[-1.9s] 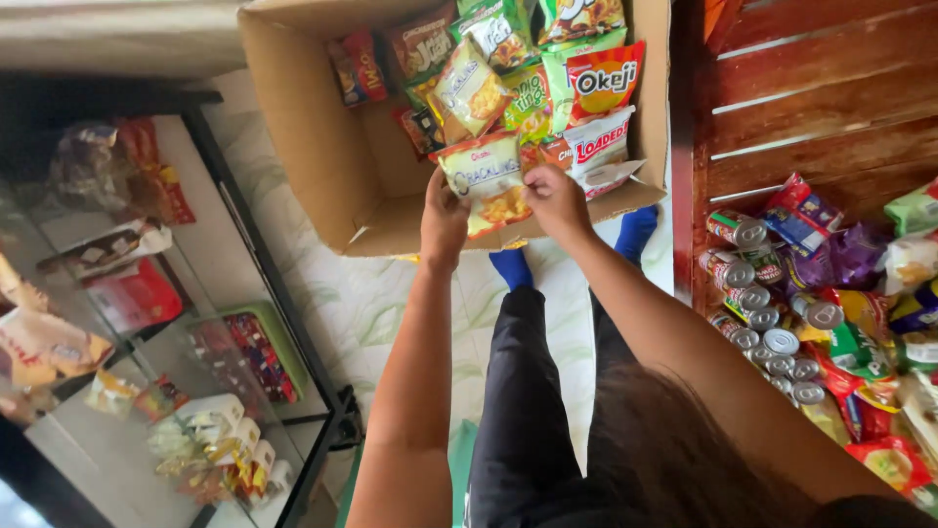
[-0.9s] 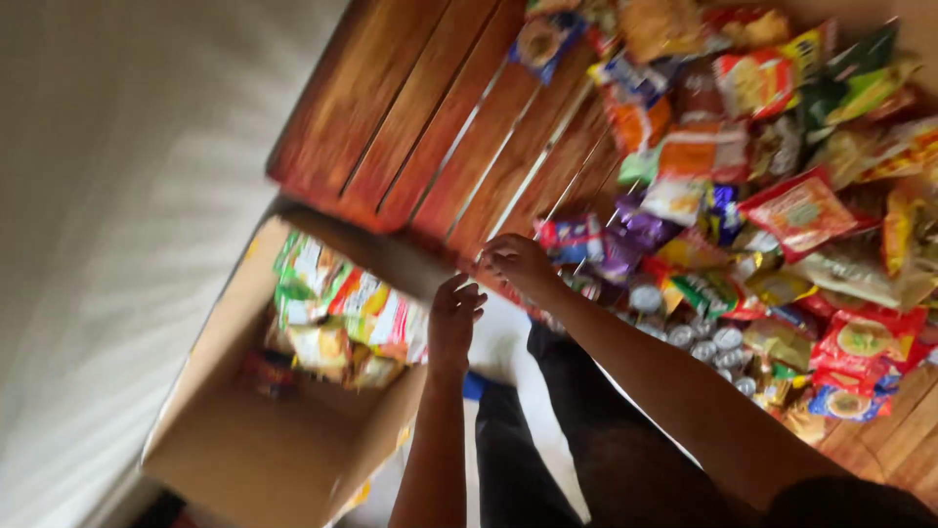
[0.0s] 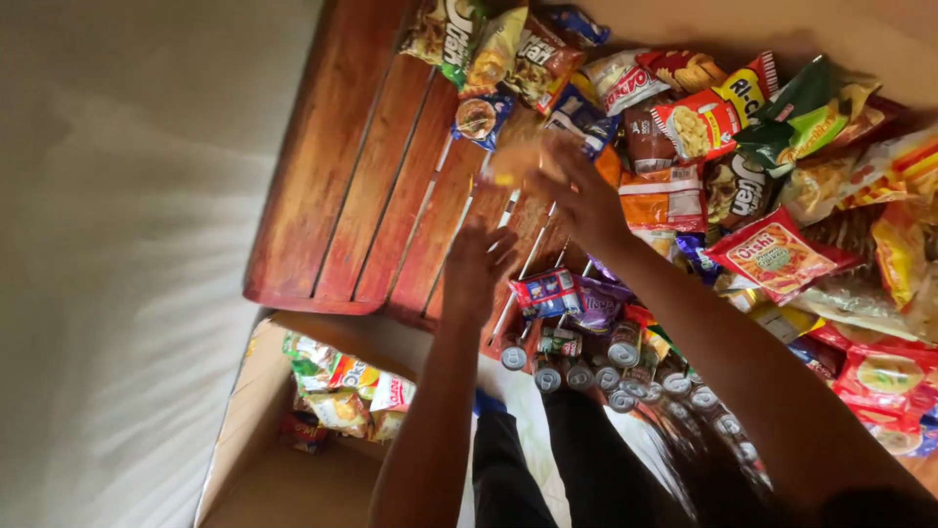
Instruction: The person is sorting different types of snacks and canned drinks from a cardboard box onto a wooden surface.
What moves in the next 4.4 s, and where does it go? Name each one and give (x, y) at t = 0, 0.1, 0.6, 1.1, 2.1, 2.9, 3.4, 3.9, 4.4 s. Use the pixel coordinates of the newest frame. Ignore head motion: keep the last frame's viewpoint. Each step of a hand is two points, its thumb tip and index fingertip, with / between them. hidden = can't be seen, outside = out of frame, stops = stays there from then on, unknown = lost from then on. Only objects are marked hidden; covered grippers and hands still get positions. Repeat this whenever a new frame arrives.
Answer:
gold Oishi Crispy Patata bag: (523, 155) (521, 231) outside outside outside outside outside outside outside
left hand: (476, 222)/(486, 221) (441, 227)/(481, 225) outside outside outside outside outside outside outside
right hand: (557, 190)/(529, 174) (562, 250)/(529, 245) outside/(468, 460) outside outside outside outside outside outside

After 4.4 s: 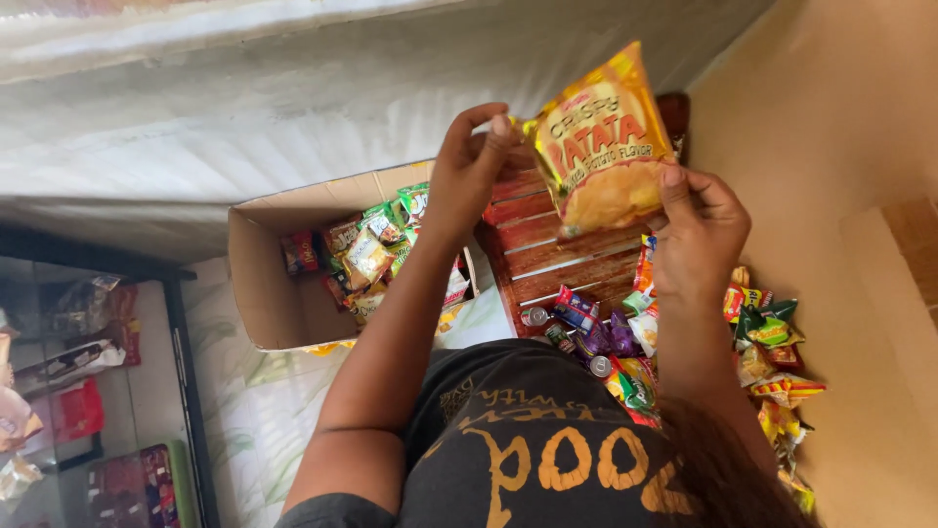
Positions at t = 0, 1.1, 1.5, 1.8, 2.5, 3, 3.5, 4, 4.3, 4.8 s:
gold Oishi Crispy Patata bag: (601, 147) (614, 163) (597, 159) (589, 175) (578, 200) (578, 176) (556, 194) (515, 212) (494, 213) (452, 247)
left hand: (501, 126)/(505, 111) (584, 220)/(536, 100) (562, 196)/(541, 142) (551, 216)/(548, 165) (546, 215)/(525, 190) (541, 212)/(531, 158) (539, 227)/(523, 193) (507, 216)/(495, 199) (480, 211)/(470, 199) (420, 234)/(421, 239)
right hand: (668, 170)/(663, 173) (606, 212)/(642, 140) (645, 181)/(721, 93) (619, 176)/(630, 139) (608, 173)/(620, 154) (564, 210)/(562, 172) (575, 192)/(575, 159) (538, 202)/(531, 177) (514, 184)/(511, 176) (450, 215)/(448, 212)

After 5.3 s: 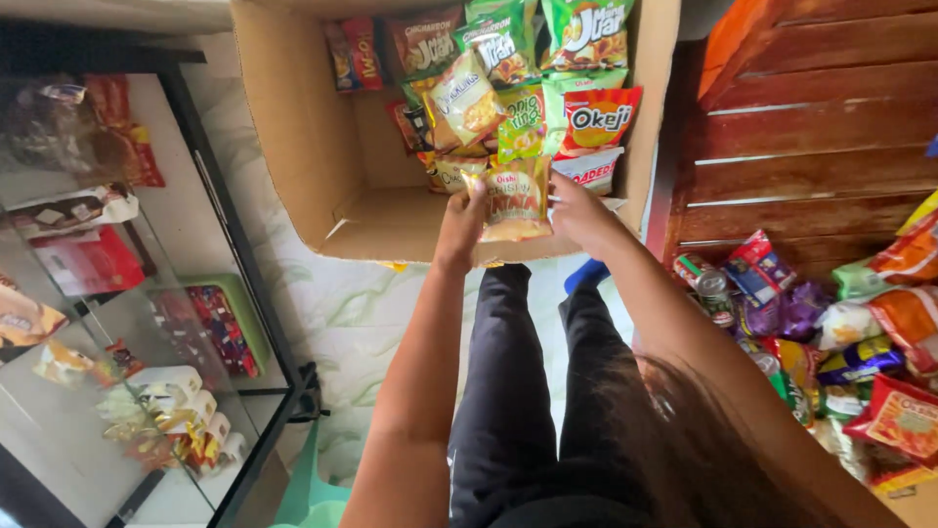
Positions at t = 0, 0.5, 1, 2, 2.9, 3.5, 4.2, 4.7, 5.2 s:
gold Oishi Crispy Patata bag: (513, 198) (476, 142) stops
left hand: (480, 181)/(496, 193) (471, 196)/(460, 197) (649, 206)/(638, 185) outside outside outside unknown
right hand: (547, 219)/(528, 168) (572, 189)/(570, 145) (702, 251)/(702, 205) outside outside outside outside unknown

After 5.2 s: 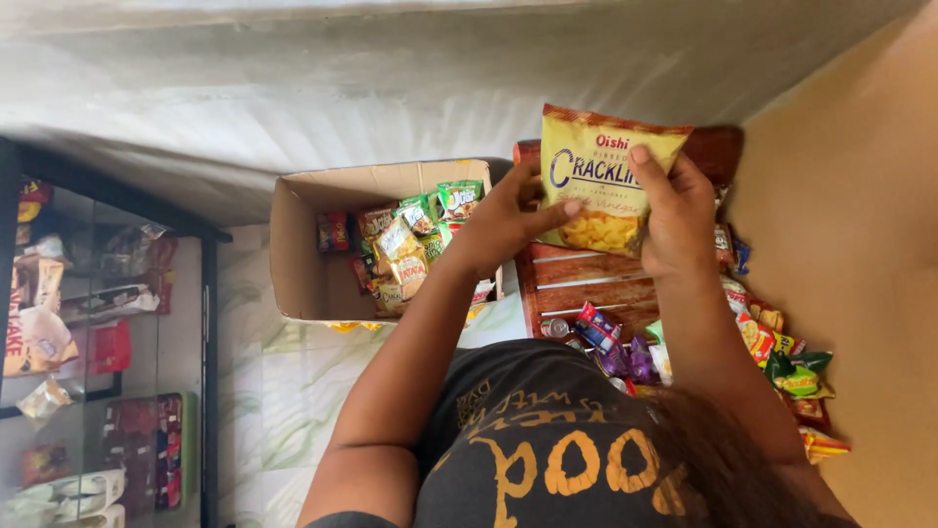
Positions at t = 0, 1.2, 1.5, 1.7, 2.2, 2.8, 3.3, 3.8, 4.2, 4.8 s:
yellow Oishi Cracklings bag: (604, 182) (585, 167) (587, 173) (560, 186) (555, 184) (544, 173) (527, 175) (535, 174) (540, 176) (546, 178)
left hand: (576, 207)/(562, 164) (551, 167)/(551, 157) (556, 171)/(547, 154) (543, 161)/(540, 151) (528, 152)/(522, 151) (503, 141)/(505, 135) (485, 141)/(478, 129) (486, 142)/(475, 136) (487, 147)/(481, 148) (475, 139)/(484, 150)
right hand: (640, 153)/(634, 139) (620, 198)/(611, 181) (629, 200)/(615, 187) (603, 226)/(589, 204) (625, 229)/(615, 215) (558, 254)/(556, 236) (546, 265)/(549, 236) (535, 294)/(537, 266) (545, 304)/(543, 273) (545, 308)/(542, 279)

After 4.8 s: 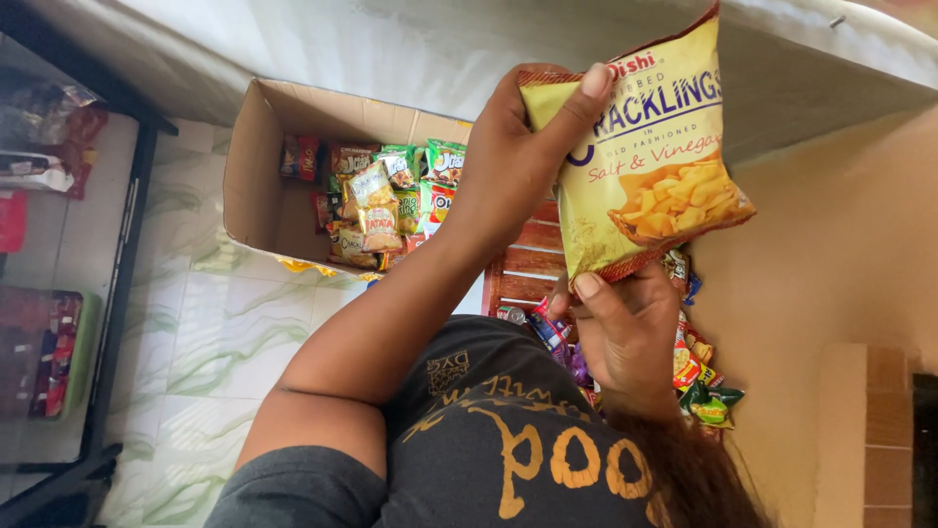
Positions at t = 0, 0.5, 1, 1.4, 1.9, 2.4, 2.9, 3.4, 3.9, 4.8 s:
yellow Oishi Cracklings bag: (642, 148) (643, 159) (636, 165) (621, 168) (617, 176) (624, 176) (629, 159) (596, 178) (601, 173) (607, 180)
left hand: (601, 81)/(582, 101) (594, 91)/(583, 91) (598, 109)/(575, 105) (583, 68)/(583, 107) (576, 74)/(576, 115) (583, 77)/(584, 113) (605, 114)/(591, 109) (572, 95)/(591, 100) (588, 97)/(608, 103) (578, 104)/(594, 94)
right hand: (587, 279)/(591, 250) (587, 289)/(597, 258) (665, 250)/(671, 219) (650, 255)/(660, 227) (648, 268)/(660, 237) (644, 272)/(665, 252) (648, 258)/(642, 239) (582, 262)/(582, 258) (639, 252)/(657, 233) (660, 272)/(688, 254)

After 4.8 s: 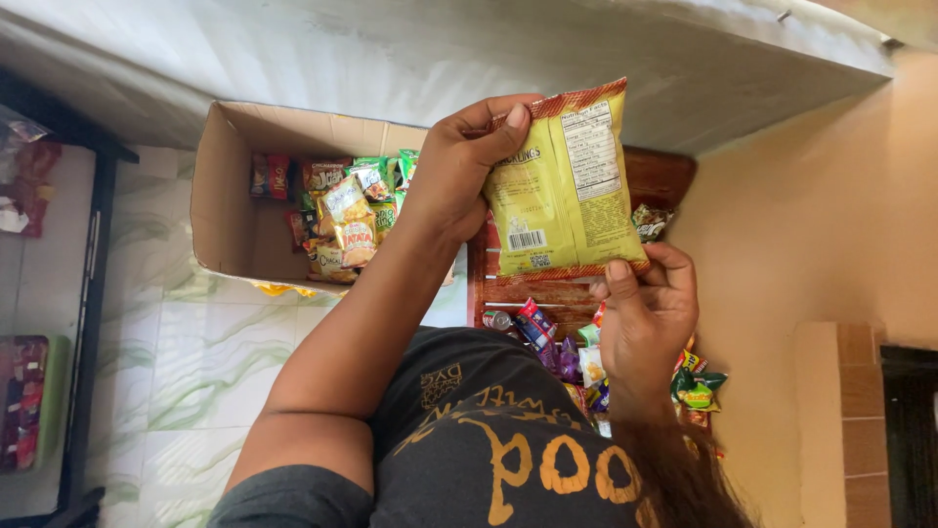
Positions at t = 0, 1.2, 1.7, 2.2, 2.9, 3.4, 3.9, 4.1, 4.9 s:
yellow Oishi Cracklings bag: (561, 183) (559, 201) (559, 202) (557, 202) (568, 179) (558, 186) (567, 188) (482, 162) (419, 219)
left hand: (523, 113)/(539, 101) (532, 112)/(553, 101) (530, 114)/(551, 103) (534, 113)/(553, 103) (536, 105)/(553, 94) (516, 96)/(522, 109) (491, 133)/(454, 97) (478, 171)/(472, 150) (402, 226)/(392, 222)
right hand: (621, 267)/(647, 247) (599, 300)/(621, 296) (597, 299)/(616, 295) (598, 299)/(615, 295) (587, 266)/(586, 258) (567, 280)/(555, 281) (568, 263)/(575, 267) (497, 243)/(509, 243) (436, 221)/(444, 195)

